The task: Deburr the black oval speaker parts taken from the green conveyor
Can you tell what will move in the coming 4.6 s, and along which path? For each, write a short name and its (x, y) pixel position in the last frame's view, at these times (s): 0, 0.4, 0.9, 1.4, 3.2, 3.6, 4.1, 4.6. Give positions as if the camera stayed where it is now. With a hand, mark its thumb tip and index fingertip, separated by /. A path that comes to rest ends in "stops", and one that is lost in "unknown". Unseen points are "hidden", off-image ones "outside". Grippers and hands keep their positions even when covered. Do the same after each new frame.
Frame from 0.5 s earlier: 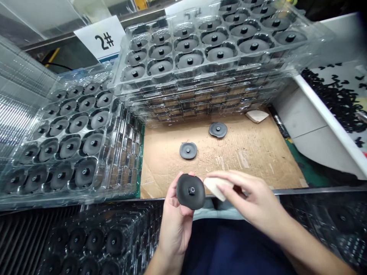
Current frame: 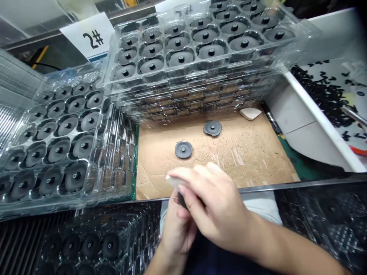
black oval speaker part: (182, 200) (188, 202) (196, 203) (198, 203) (196, 207) (194, 212) (197, 202) (201, 202)
white triangular sanding pad: (175, 182) (180, 210) (215, 172) (208, 194) (191, 193) (211, 167) stops
right hand: (190, 197)/(174, 189) (194, 209)/(175, 219) (219, 177)/(207, 170) (216, 195)/(201, 194) (209, 205)/(190, 207) (215, 165)/(208, 159) (215, 170)/(207, 169) (212, 207)/(203, 198)

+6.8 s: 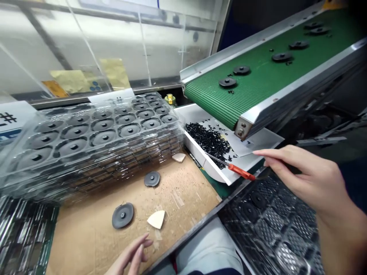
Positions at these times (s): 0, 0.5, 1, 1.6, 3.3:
black oval speaker part: (228, 82) (228, 82) (210, 70) (139, 271) outside
right hand: (270, 157)/(258, 153) (206, 107)/(210, 103) (191, 91)/(194, 67) outside/(136, 238) outside

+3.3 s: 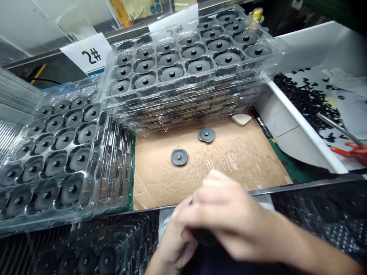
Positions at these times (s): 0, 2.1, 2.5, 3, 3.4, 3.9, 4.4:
white triangular sanding pad: hidden hidden (206, 182) (174, 181) (183, 187) (193, 194) (204, 202)
black oval speaker part: (203, 234) hidden (188, 196) (182, 203) (194, 204) (195, 206) (197, 214)
right hand: (196, 220)/(179, 228) (194, 182)/(180, 186) (207, 181)/(199, 177) (186, 192)/(172, 188) (208, 193)/(192, 197) (214, 198)/(205, 194) (207, 196)/(190, 205)

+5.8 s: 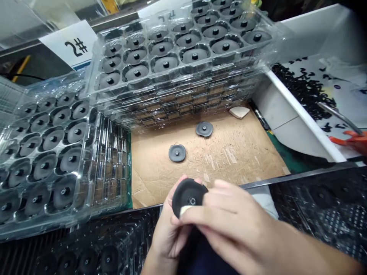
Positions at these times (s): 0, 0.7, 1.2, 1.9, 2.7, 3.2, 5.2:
white triangular sanding pad: (186, 211) (196, 191) (201, 180) (209, 180) (203, 217) (178, 198) hidden
black oval speaker part: (191, 201) (186, 195) (193, 199) (187, 194) (189, 202) hidden hidden
left hand: (199, 206)/(189, 176) (176, 198)/(181, 175) (192, 204)/(186, 176) (179, 204)/(178, 175) (194, 213)/(184, 180) (199, 206)/(195, 193) unknown
right hand: (200, 216)/(180, 217) (213, 177)/(203, 175) (214, 188)/(191, 188) (212, 174)/(205, 172) (205, 215)/(188, 219) (190, 207)/(173, 208) (197, 198)/(177, 205)

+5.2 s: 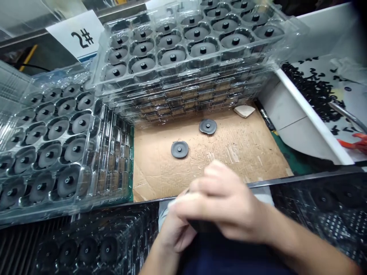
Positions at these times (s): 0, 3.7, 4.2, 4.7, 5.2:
black oval speaker part: hidden hidden (288, 53) (183, 175) (174, 170)

